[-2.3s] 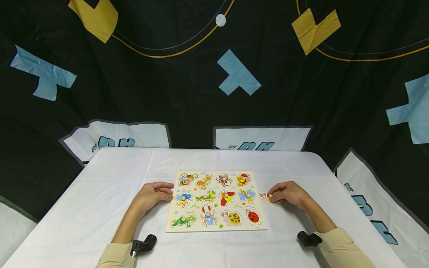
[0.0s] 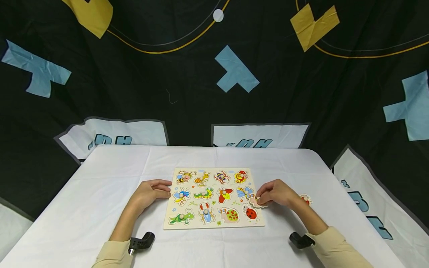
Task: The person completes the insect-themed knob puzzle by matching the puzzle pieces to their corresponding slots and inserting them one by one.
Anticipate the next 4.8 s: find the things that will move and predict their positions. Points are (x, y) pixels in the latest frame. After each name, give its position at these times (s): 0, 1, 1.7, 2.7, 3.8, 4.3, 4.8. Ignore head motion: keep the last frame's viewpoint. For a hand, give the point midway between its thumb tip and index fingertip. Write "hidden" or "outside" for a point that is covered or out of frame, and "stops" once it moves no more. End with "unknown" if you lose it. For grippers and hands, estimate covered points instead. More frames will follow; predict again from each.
snail puzzle piece: (258, 201) (241, 206) (231, 213) stops
right hand: (252, 199) (237, 205) (229, 211) (224, 214) (224, 215) (229, 210) (242, 201)

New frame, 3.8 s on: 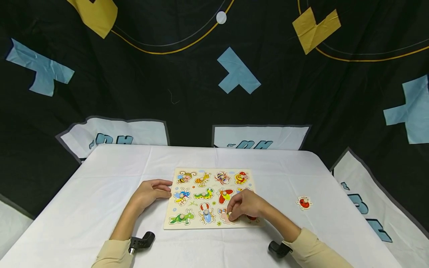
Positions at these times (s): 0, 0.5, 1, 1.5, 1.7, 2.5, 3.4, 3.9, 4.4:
right hand: (224, 215) (229, 210) (243, 201) (257, 194) (261, 194) (279, 193) (298, 196) (298, 199) (297, 200)

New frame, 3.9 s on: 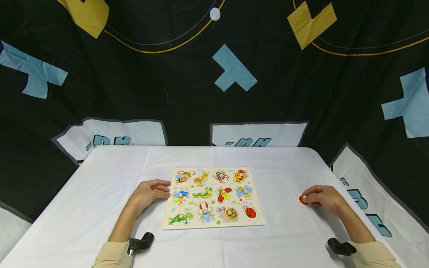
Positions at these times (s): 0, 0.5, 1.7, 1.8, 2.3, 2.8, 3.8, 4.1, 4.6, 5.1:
red ladybug puzzle piece: (304, 199) (303, 199) (302, 199) (302, 199) (297, 198) (288, 201) (275, 204) (270, 204) (260, 206) (254, 209)
right hand: (297, 196) (297, 197) (296, 196) (295, 196) (290, 195) (281, 197) (268, 200) (263, 200) (252, 202) (246, 206)

